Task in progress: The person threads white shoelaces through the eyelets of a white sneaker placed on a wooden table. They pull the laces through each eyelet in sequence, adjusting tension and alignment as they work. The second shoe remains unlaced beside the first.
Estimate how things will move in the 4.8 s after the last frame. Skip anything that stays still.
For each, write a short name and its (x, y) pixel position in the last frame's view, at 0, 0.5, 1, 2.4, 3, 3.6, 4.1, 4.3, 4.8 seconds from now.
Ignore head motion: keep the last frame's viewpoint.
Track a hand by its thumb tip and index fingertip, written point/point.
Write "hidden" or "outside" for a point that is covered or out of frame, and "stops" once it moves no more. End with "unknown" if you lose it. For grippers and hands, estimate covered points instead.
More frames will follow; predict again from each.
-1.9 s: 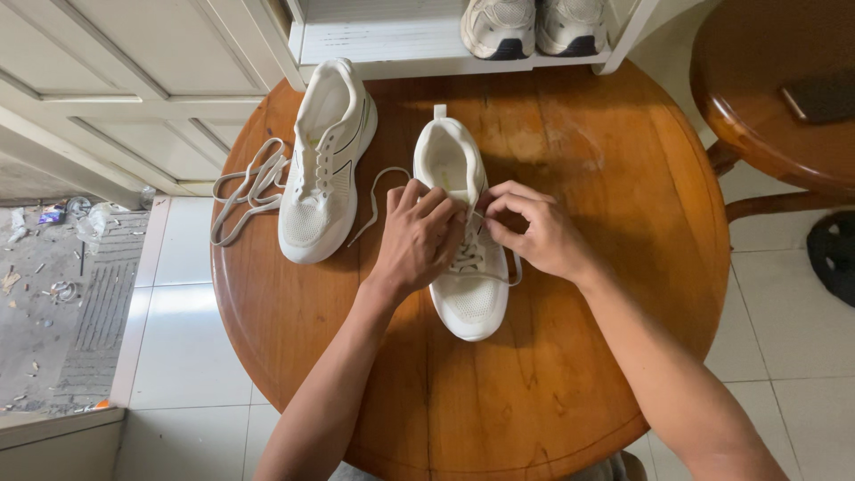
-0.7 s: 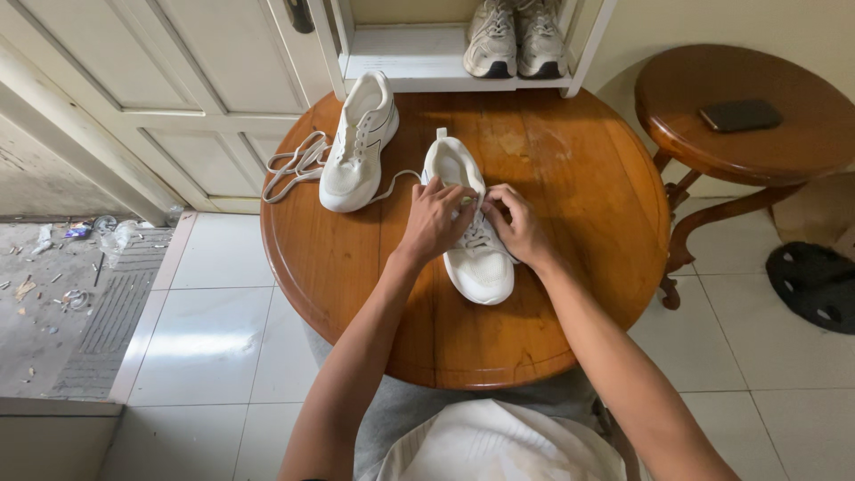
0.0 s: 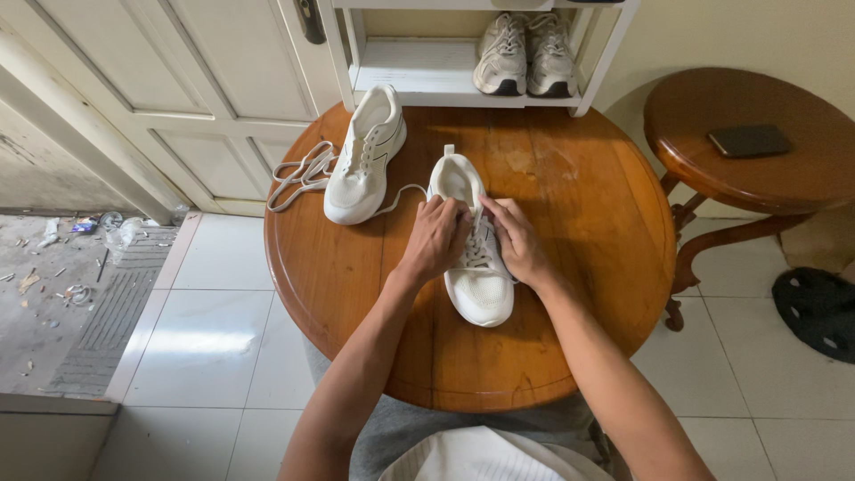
white shoelace: (476, 244) (462, 238) (463, 238) (460, 233) (473, 239) (472, 240) (463, 236) stops
left hand: (469, 216)/(465, 213) (438, 201)/(437, 194) (432, 198)/(431, 174) (395, 186)/(392, 185) (469, 223)/(473, 196) (465, 223)/(461, 212) (432, 202)/(430, 196) (419, 195)/(416, 191) (387, 183)/(382, 181)

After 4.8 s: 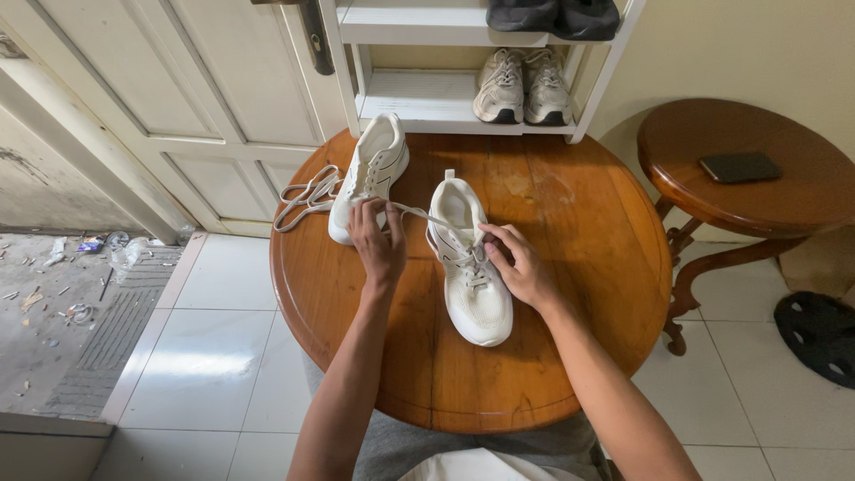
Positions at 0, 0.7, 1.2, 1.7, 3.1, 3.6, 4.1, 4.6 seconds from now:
left hand: (394, 207)/(389, 205) (466, 247)/(465, 235) (460, 241)/(459, 232) (439, 227)/(437, 221) (445, 225)/(444, 219) (479, 254)/(459, 220) (473, 254)/(459, 218) (489, 279)/(466, 221)
right hand: (487, 247)/(480, 226) (482, 252)/(477, 226) (481, 252)/(475, 228) (483, 250)/(477, 227) (473, 255)/(476, 240) (475, 258)/(481, 249) (479, 268)/(481, 253) (481, 257)/(485, 249)

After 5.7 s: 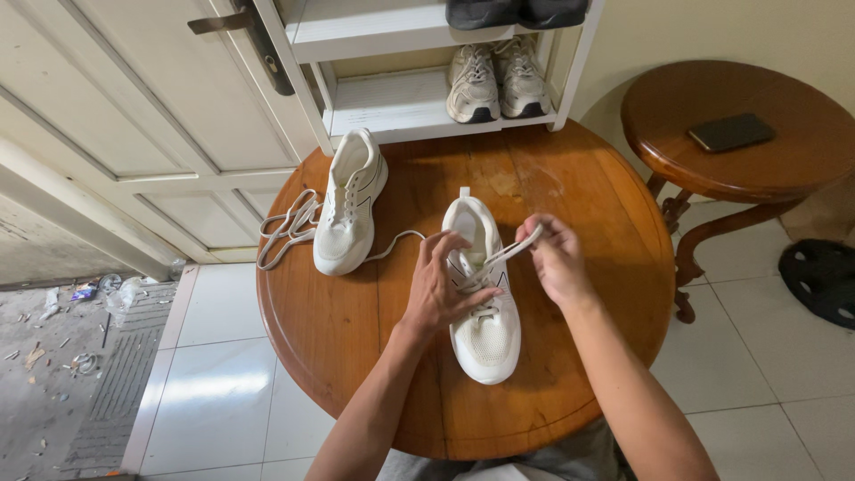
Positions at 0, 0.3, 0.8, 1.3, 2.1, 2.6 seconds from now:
white shoelace: (486, 271) (493, 262) (485, 272) (470, 280) (472, 281) (472, 288)
left hand: (500, 297)/(459, 234) (492, 291)/(467, 241) (467, 285)/(460, 273) (457, 268)/(451, 264) (441, 263)/(437, 257) (467, 273)/(463, 264)
right hand: (532, 227)/(529, 225) (600, 199)/(588, 199) (620, 226)/(645, 187) (475, 282)/(469, 260) (474, 279)/(484, 270) (464, 282)/(467, 263)

